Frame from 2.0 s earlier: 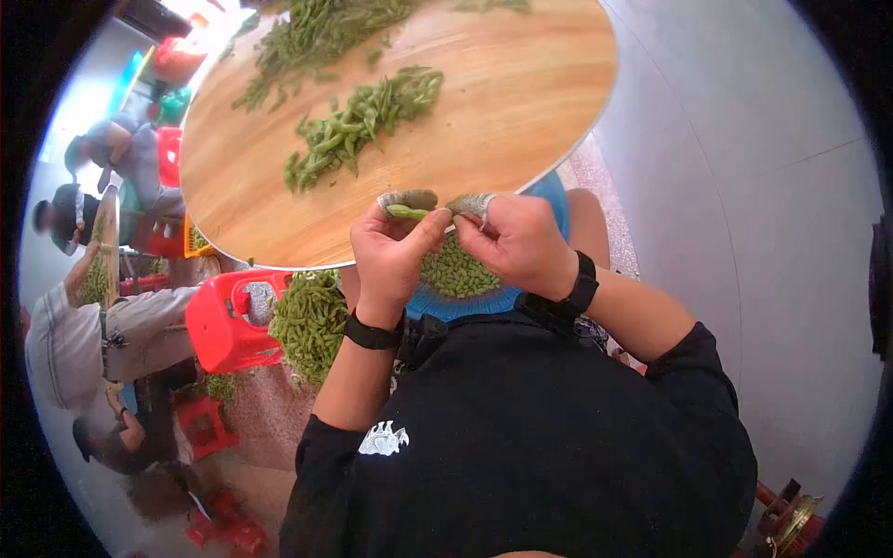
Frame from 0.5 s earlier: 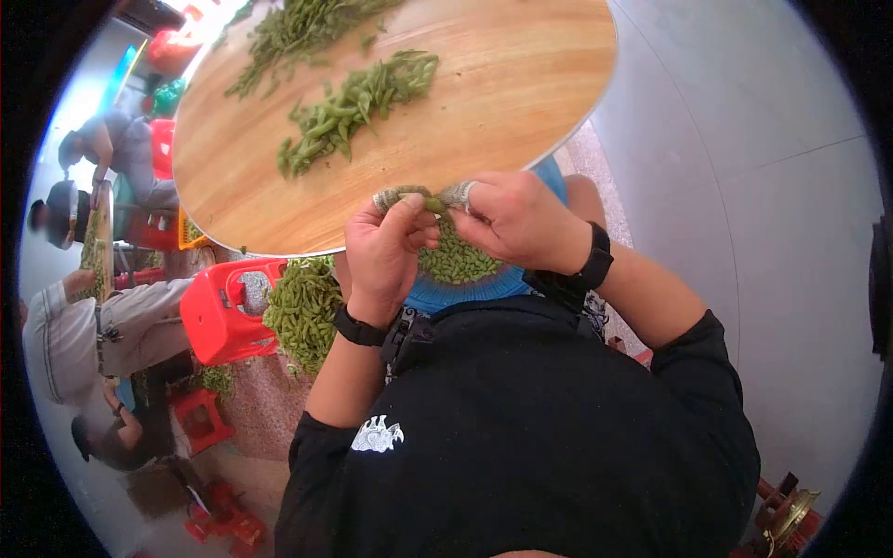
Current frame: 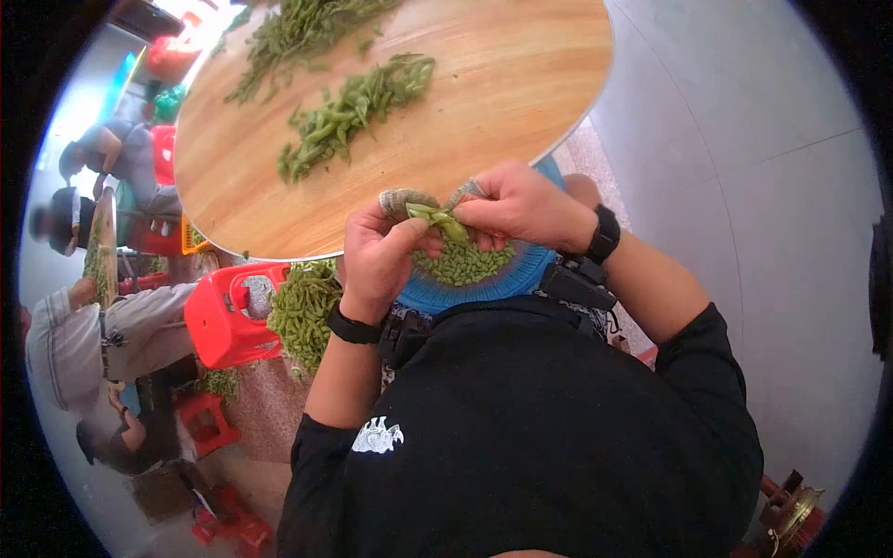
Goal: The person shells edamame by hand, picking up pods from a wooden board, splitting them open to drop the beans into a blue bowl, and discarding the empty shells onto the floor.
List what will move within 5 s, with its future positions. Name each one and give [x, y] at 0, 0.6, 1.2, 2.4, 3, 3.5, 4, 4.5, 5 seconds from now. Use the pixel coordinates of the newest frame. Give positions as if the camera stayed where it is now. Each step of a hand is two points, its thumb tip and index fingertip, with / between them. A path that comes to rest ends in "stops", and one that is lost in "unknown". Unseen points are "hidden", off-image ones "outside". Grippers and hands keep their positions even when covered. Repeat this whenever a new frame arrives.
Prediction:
green edamame pod: [438, 219] [436, 220] [456, 225] [370, 239] [379, 200] [341, 217] [338, 222] [361, 228] [357, 225]
green edamame pod: hidden hidden hidden hidden [393, 186] [367, 200] [365, 205] [383, 210] [372, 212]
left hand: [420, 215]/[427, 201] [436, 217]/[438, 201] [459, 234]/[466, 228] [381, 222]/[402, 235] [391, 192]/[416, 195] [370, 204]/[381, 191] [371, 212]/[370, 198] [401, 217]/[396, 204] [385, 213]/[386, 201]
right hand: [459, 216]/[475, 229] [463, 218]/[478, 215] [472, 222]/[488, 211] [348, 137]/[369, 122] [413, 171]/[392, 168] [433, 188]/[416, 177] [411, 215]/[431, 209] [418, 205]/[432, 217] [407, 210]/[410, 199]

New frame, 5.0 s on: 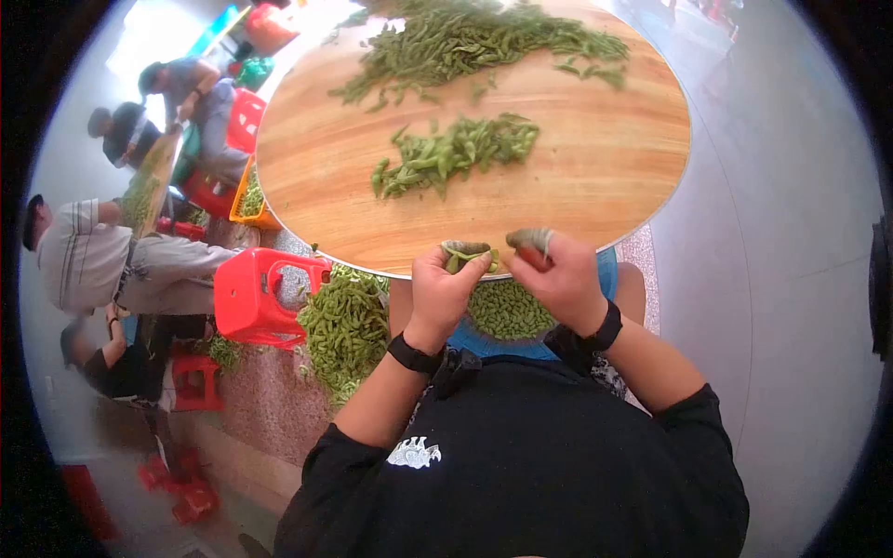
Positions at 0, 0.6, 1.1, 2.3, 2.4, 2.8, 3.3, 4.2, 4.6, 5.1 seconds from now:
green edamame pod: [453, 262] [333, 300] hidden hidden hidden hidden hidden hidden hidden hidden
green edamame pod: [470, 255] [342, 303] hidden hidden hidden hidden hidden hidden hidden hidden
green edamame pod: hidden hidden hidden [465, 224] [466, 226] [474, 233] [501, 232] [513, 272] [519, 258] [518, 279]
left hand: [483, 260]/[485, 249] [342, 302]/[342, 288] [372, 259]/[364, 243] [459, 223]/[467, 215] [462, 226]/[469, 217] [478, 233]/[479, 221] [512, 238]/[505, 214] [513, 278]/[523, 271] [516, 263]/[522, 258] [516, 284]/[505, 285]
right hand: [508, 264]/[512, 256] [509, 268]/[515, 250] [451, 158]/[451, 148] [508, 242]/[500, 222] [509, 243]/[500, 225] [512, 250]/[521, 249] [532, 246]/[544, 260] [536, 276]/[540, 271] [542, 261]/[541, 241] [538, 292]/[538, 285]

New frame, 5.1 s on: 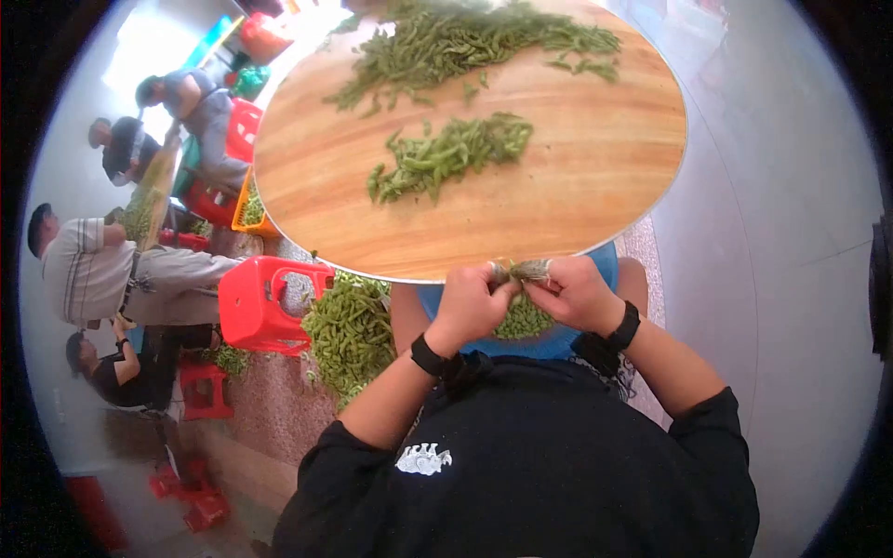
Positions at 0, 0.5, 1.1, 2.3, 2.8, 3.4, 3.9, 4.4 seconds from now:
green edamame pod: [513, 279] [485, 262] [449, 240] [452, 227] [414, 252] [432, 272] [455, 283] hidden
green edamame pod: hidden hidden hidden [487, 171] [458, 228] [471, 252] [499, 277] [434, 266]
left hand: [512, 284]/[501, 285] [515, 300]/[505, 299] [448, 257]/[451, 236] [471, 223]/[485, 219] [444, 226]/[451, 222] [466, 249]/[469, 242] [482, 277]/[486, 267] [460, 272]/[459, 250]
right hand: [534, 291]/[534, 284] [523, 295]/[521, 275] [459, 148]/[469, 146] [488, 160]/[493, 160] [486, 241]/[490, 252] [505, 252]/[512, 271] [516, 285]/[529, 295] [497, 168]/[501, 164]

